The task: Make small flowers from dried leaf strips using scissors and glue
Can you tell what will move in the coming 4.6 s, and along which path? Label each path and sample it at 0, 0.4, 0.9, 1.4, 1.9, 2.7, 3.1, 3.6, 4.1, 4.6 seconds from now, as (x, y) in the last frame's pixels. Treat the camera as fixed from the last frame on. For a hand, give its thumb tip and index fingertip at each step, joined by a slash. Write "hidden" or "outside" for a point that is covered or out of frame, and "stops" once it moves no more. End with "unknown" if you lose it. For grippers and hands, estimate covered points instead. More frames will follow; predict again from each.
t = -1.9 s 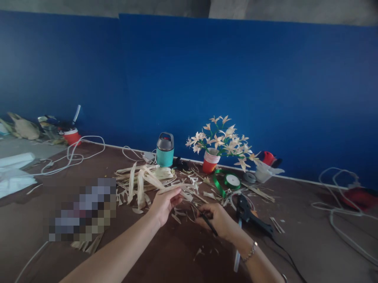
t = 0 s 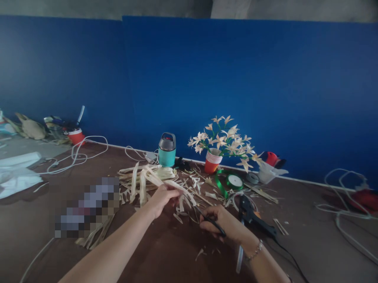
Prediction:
black-handled scissors: (206, 218) (206, 218) (206, 216) (206, 206) (204, 209) (198, 213) (198, 212) (199, 212) (200, 214) (202, 216)
pale dried leaf strip: (179, 188) (180, 188) (176, 187) (186, 195) (172, 187) (174, 188) stops
left hand: (184, 192)/(184, 195) (183, 193)/(184, 195) (177, 185)/(176, 190) (194, 201)/(191, 203) (180, 183)/(178, 189) (183, 186)/(183, 188) (182, 185)/(182, 187) (182, 185)/(181, 187) (183, 186)/(182, 187) (183, 188)/(181, 191)
right hand: (200, 225)/(202, 225) (199, 225)/(202, 225) (200, 222)/(202, 220) (194, 210)/(198, 202) (193, 212)/(196, 206) (189, 216)/(193, 216) (189, 216)/(194, 218) (190, 217)/(194, 219) (190, 220)/(196, 221) (194, 223)/(198, 223)

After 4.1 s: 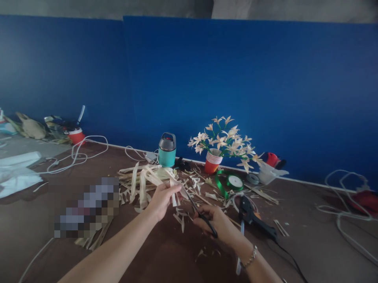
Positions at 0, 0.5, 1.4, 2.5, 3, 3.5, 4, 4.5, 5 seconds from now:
left hand: (183, 186)/(182, 187) (183, 188)/(181, 191) (182, 190)/(178, 198) (182, 187)/(182, 195) (181, 185)/(181, 192) (181, 185)/(182, 190) stops
right hand: (190, 221)/(196, 222) (194, 224)/(198, 224) (197, 228)/(199, 226) (196, 229)/(200, 227) (195, 226)/(200, 225) (194, 225)/(199, 224) stops

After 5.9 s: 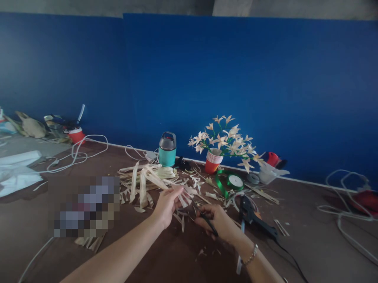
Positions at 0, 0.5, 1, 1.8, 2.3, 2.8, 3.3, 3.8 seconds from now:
black-handled scissors: (204, 216) (206, 216) (207, 219) (206, 219) (209, 213) (206, 205) (209, 206) (211, 205)
pale dried leaf strip: (178, 191) (176, 187) (177, 190) (178, 191) (168, 181) (168, 179) (182, 187) (187, 196)
left hand: (185, 188)/(186, 191) (181, 186)/(181, 191) (183, 192)/(182, 198) (184, 195)/(183, 203) (176, 180)/(178, 182) (174, 180)/(175, 180) (191, 194)/(192, 194) (197, 203)/(195, 198)
right hand: (192, 222)/(198, 221) (200, 223)/(202, 222) (201, 229)/(203, 227) (201, 230)/(203, 228) (200, 219)/(201, 217) (212, 214)/(206, 204) (198, 207)/(202, 198) (200, 208)/(202, 199)

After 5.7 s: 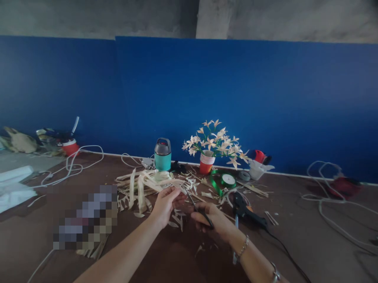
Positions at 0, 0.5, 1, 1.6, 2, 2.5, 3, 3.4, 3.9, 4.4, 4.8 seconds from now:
left hand: (183, 189)/(180, 193) (183, 190)/(181, 193) (183, 189)/(181, 193) (183, 190)/(182, 193) (182, 190)/(181, 194) (181, 192)/(179, 196) (180, 195)/(178, 199) (181, 196)/(178, 200) (182, 200)/(179, 204) (180, 196)/(179, 200) (177, 189)/(178, 192)
right hand: (190, 215)/(191, 215) (189, 212)/(191, 215) (189, 212)/(194, 219) (189, 213)/(193, 219) (189, 215)/(194, 219) (191, 218)/(195, 222) (193, 221)/(196, 224) (192, 222)/(196, 224) (193, 225)/(197, 225) (194, 224)/(197, 224) (194, 222)/(196, 222)

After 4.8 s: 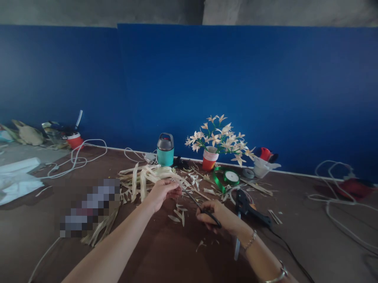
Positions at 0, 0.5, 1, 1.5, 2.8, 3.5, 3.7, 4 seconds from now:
black-handled scissors: (202, 210) (202, 209) (202, 209) (202, 209) (209, 202) (211, 194) (212, 193) (215, 212)
pale dried leaf strip: (177, 179) (176, 179) (177, 183) (177, 183) (173, 182) (185, 192) (178, 187) (168, 180)
left hand: (179, 184)/(180, 188) (181, 185)/(182, 187) (182, 188)/(182, 188) (181, 188)/(181, 188) (181, 184)/(181, 184) (192, 196)/(191, 200) (187, 191)/(186, 195) (178, 182)/(177, 186)
right hand: (196, 217)/(198, 218) (196, 216)/(198, 217) (195, 215)/(197, 217) (195, 215)/(197, 218) (197, 204)/(200, 197) (199, 195)/(204, 190) (202, 194)/(205, 191) (209, 221)/(207, 217)

